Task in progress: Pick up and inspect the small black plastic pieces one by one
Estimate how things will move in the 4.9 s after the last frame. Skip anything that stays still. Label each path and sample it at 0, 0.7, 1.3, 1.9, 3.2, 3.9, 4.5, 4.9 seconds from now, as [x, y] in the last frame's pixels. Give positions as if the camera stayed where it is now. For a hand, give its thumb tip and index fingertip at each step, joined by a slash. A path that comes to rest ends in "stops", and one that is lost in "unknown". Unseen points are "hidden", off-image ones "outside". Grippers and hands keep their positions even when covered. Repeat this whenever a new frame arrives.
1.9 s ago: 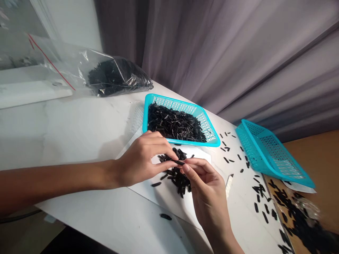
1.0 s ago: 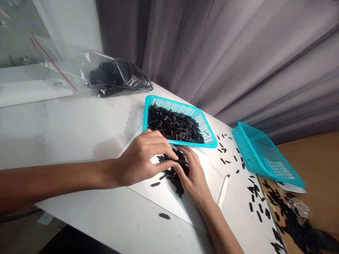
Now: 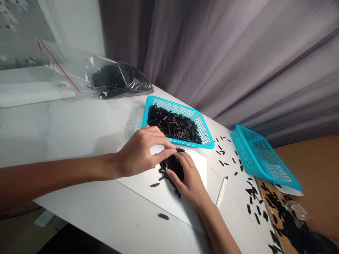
handful of black plastic pieces: [174, 167] [171, 170] [188, 165] [196, 159] [181, 169] [183, 167] [174, 173] [180, 172]
left hand: [175, 149]/[173, 152] [176, 151]/[174, 152] [164, 185]/[169, 171] [168, 210]/[179, 188] [165, 163]/[168, 164] [173, 156]/[180, 155] [173, 160]/[181, 158] [177, 159]/[179, 159]
right hand: [167, 170]/[170, 152] [162, 177]/[164, 157] [181, 159]/[180, 155] [199, 158]/[195, 154] [176, 166]/[174, 162] [196, 154]/[187, 153] [188, 156]/[177, 156] [184, 159]/[175, 156]

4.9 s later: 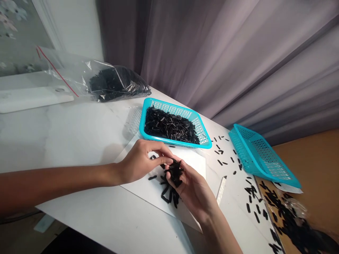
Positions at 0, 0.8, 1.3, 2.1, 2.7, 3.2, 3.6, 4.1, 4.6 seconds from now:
handful of black plastic pieces: [175, 171] [180, 177] [182, 179] [182, 175] [179, 174] [179, 176] [179, 176] [179, 175] [180, 177]
left hand: [174, 160]/[175, 159] [173, 165]/[174, 164] [173, 165]/[173, 164] [165, 138]/[163, 138] [173, 173]/[174, 170] [171, 164]/[173, 164] [171, 161]/[172, 162] [173, 164]/[173, 164] [173, 166]/[171, 165]
right hand: [181, 159]/[173, 157] [180, 162]/[178, 166] [181, 161]/[178, 170] [183, 159]/[178, 162] [177, 165]/[176, 160] [177, 162]/[175, 160] [179, 161]/[176, 164] [179, 162]/[177, 168] [180, 162]/[178, 168]

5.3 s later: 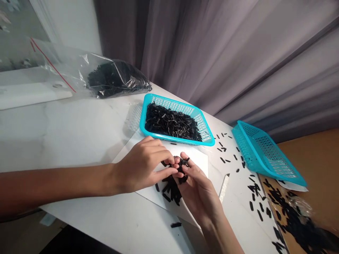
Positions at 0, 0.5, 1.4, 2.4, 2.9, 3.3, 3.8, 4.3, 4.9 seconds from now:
handful of black plastic pieces: [182, 169] [184, 169] [184, 173] [189, 177] [189, 176] [187, 176] [177, 175] [180, 177] [183, 177]
small black plastic piece: hidden hidden [176, 163] [178, 160] [177, 161] [177, 151] hidden hidden hidden
left hand: [178, 172]/[173, 169] [174, 167]/[172, 170] [175, 163]/[173, 163] [174, 160]/[173, 159] [173, 158]/[171, 160] [171, 146]/[168, 146] [173, 175]/[175, 175] [174, 161]/[176, 161] [173, 162]/[172, 160]
right hand: [184, 164]/[183, 154] [186, 163]/[187, 154] [181, 161]/[181, 160] [184, 160]/[183, 167] [183, 162]/[182, 164] [184, 160]/[181, 165] [192, 156]/[176, 153] [179, 162]/[177, 160] [182, 161]/[180, 161]

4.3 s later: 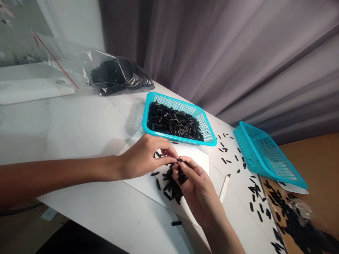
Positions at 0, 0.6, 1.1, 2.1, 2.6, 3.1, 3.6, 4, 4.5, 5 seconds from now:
handful of black plastic pieces: [182, 176] [185, 176] [186, 175] [178, 172] [182, 177] [186, 174] [187, 174] [187, 174] [187, 175] [189, 177]
small black plastic piece: hidden hidden hidden hidden [174, 160] [178, 162] [180, 161] [180, 162] [181, 162] [184, 164]
left hand: [177, 160]/[178, 160] [175, 161]/[174, 159] [178, 163]/[179, 161] [170, 161]/[167, 163] [171, 157]/[168, 160] [175, 163]/[173, 162] [176, 162]/[174, 160] [177, 160]/[172, 161] [177, 161]/[173, 162] [179, 161]/[177, 163]
right hand: [182, 161]/[180, 159] [184, 160]/[182, 160] [185, 159]/[184, 166] [180, 165]/[177, 156] [179, 161]/[177, 161] [183, 160]/[181, 166] [184, 159]/[183, 168] [185, 158]/[182, 168] [186, 158]/[183, 170] [188, 161]/[185, 168]

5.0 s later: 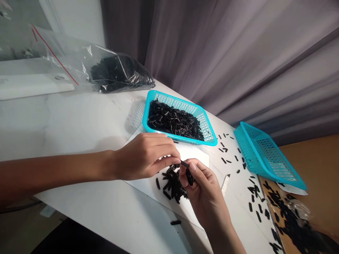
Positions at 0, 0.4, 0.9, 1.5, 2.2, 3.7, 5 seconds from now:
handful of black plastic pieces: [190, 176] [188, 177] [191, 182] [205, 184] [207, 190] hidden hidden
small black plastic piece: [184, 164] [184, 164] [184, 167] [186, 170] [186, 170] hidden [282, 106]
left hand: [180, 160]/[177, 162] [181, 159]/[177, 162] [182, 165]/[177, 166] [182, 170]/[181, 168] [181, 168]/[182, 166] unknown
right hand: [189, 160]/[185, 168] [189, 162]/[183, 169] [184, 166]/[183, 179] [188, 170]/[188, 182] [188, 173]/[187, 184] unknown

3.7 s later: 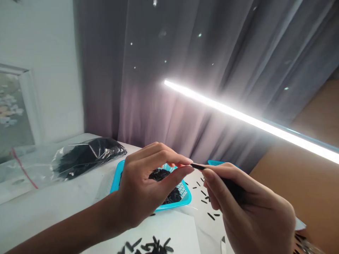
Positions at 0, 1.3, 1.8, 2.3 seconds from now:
handful of black plastic pieces: [233, 190] hidden hidden [224, 171]
left hand: [191, 165]/[191, 166] [194, 158]/[193, 164] [193, 160]/[192, 165] [198, 160]/[198, 164]

